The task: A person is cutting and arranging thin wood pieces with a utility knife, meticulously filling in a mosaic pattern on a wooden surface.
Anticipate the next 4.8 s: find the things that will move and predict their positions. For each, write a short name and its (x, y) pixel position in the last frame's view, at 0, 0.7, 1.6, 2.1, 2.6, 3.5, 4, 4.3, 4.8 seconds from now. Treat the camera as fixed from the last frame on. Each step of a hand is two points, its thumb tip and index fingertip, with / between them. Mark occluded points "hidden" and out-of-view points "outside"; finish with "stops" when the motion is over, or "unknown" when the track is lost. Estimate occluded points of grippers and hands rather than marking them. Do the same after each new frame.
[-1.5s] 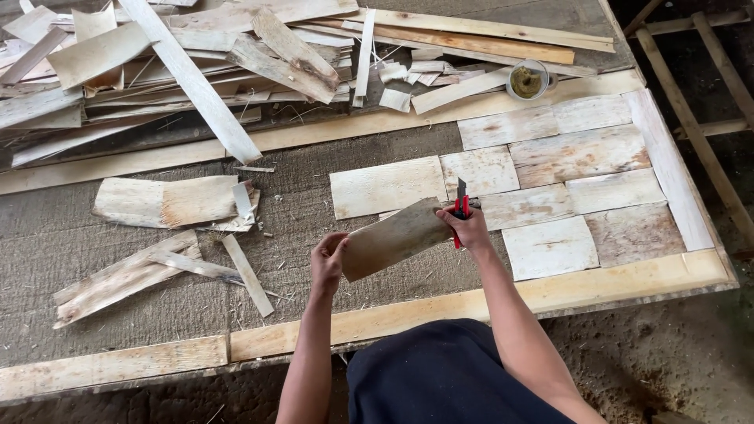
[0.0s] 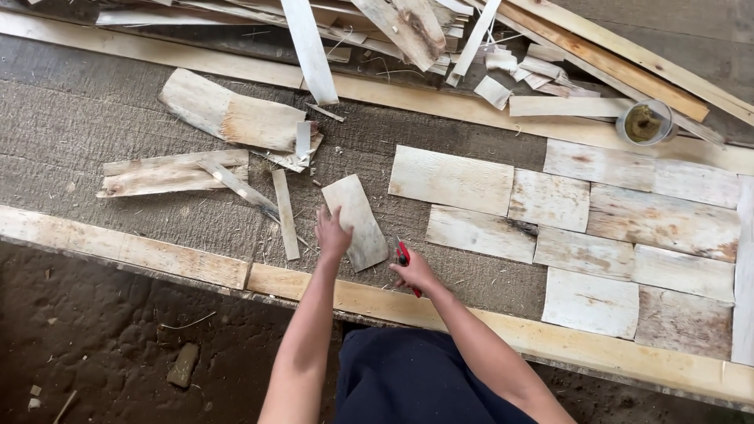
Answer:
rectangular wood veneer piece with gray stain: (356, 223) (349, 209) stops
red utility knife: (406, 264) (388, 244) (366, 213) (370, 223) (376, 245) (369, 219) (372, 234) (372, 242) (382, 264)
left hand: (353, 228)/(341, 208) (357, 226)/(351, 204) (360, 226)/(358, 197) stops
right hand: (387, 265)/(396, 258) (374, 244)/(379, 243) (353, 224)/(367, 226) (359, 237)/(371, 238) (365, 258)/(376, 258) (357, 231)/(371, 230) (362, 246)/(373, 247) (362, 257)/(373, 257) (371, 272)/(380, 278)

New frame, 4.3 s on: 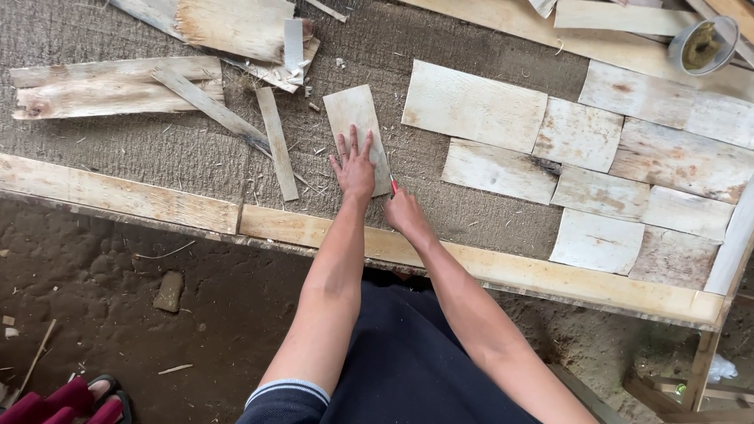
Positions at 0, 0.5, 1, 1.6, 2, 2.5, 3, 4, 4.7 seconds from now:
red utility knife: (395, 188) (404, 212) (412, 188) (417, 167) (401, 159) (393, 139) (372, 102) (395, 139) (372, 149)
left hand: (373, 166)/(370, 132) (374, 165)/(371, 131) (351, 175)/(358, 164) (344, 151)/(350, 144) (349, 115)/(342, 105) (359, 149)/(358, 109) (362, 155)/(360, 115) stops
right hand: (384, 206)/(394, 204) (393, 222)/(400, 226) (400, 199)/(403, 195) (400, 160)/(402, 159) (373, 165)/(388, 163) (382, 147)/(389, 155) (361, 118)/(373, 113) (385, 143)/(390, 151) (357, 162)/(368, 164)

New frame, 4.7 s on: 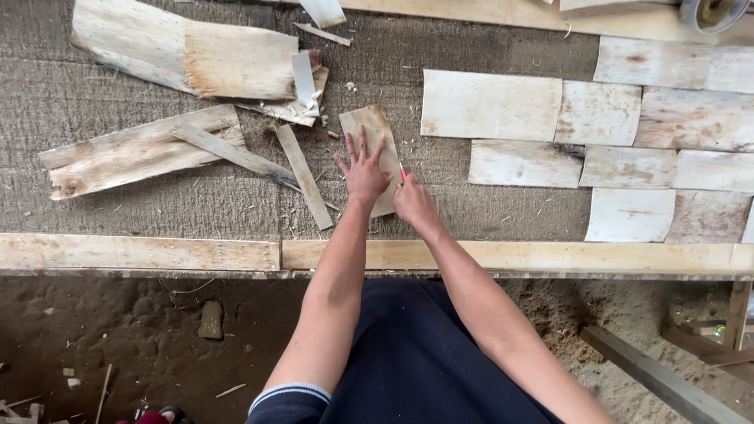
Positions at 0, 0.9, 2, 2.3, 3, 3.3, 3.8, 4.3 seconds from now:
red utility knife: (404, 175) (410, 189) (430, 227) (417, 177) (400, 136) (399, 139) (402, 156) (408, 176)
right hand: (393, 192)/(402, 190) (401, 205)/(410, 199) (418, 238)/(425, 238) (406, 188)/(414, 190) (389, 154)/(399, 154) (386, 158)/(396, 156) (390, 172)/(401, 166) (399, 191)/(407, 186)

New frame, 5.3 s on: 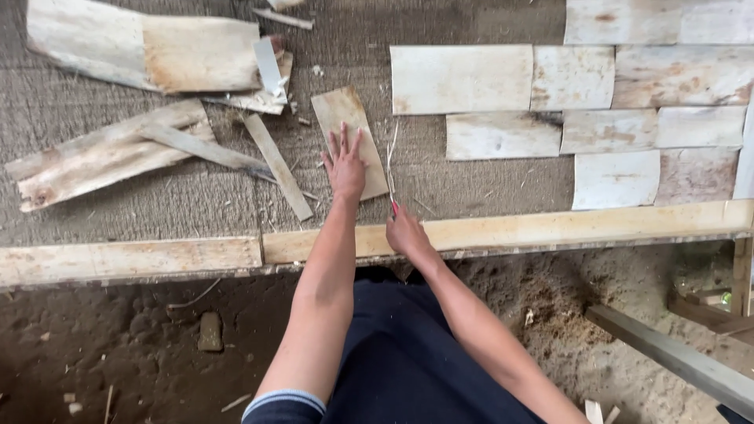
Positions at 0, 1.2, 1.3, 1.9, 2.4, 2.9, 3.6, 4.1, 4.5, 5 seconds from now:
rectangular wood veneer piece with gray stain: (350, 144) (415, 161) (430, 159) (491, 86) (510, 28) (511, 17) (510, 21) (509, 22) (511, 22) (512, 17)
red utility knife: (396, 210) (513, 158) (525, 150) (585, 95) (599, 19) (596, 8) (596, 8) (598, 8) (594, 15) (522, 130)
left hand: (366, 164)/(360, 130) (381, 178)/(405, 177) (397, 175)/(421, 176) (449, 77)/(436, 72) (474, 34)/(459, 14) (474, 17)/outside (467, 29)/(460, 9) (461, 29)/(457, 11) (468, 25)/(460, 7) (442, 163)/(449, 153)
right hand: (388, 218)/(398, 212) (483, 157)/(488, 147) (497, 152)/(503, 138) (566, 95)/(566, 92) (583, 24)/(580, 22) (581, 15)/(578, 13) (584, 18)/(577, 15) (584, 15)/(579, 13) (579, 23)/(575, 22) (517, 143)/(515, 155)

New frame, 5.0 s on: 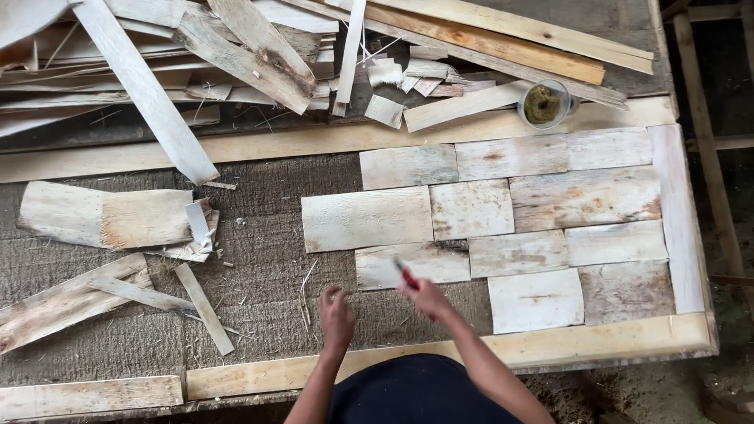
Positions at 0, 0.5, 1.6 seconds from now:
red utility knife: (408, 277) (392, 327) (395, 337)
left hand: (346, 304)/(351, 294) (326, 345)/(316, 322) (331, 351)/(322, 325)
right hand: (401, 291)/(405, 299) (390, 340)/(400, 334) (390, 355)/(403, 343)

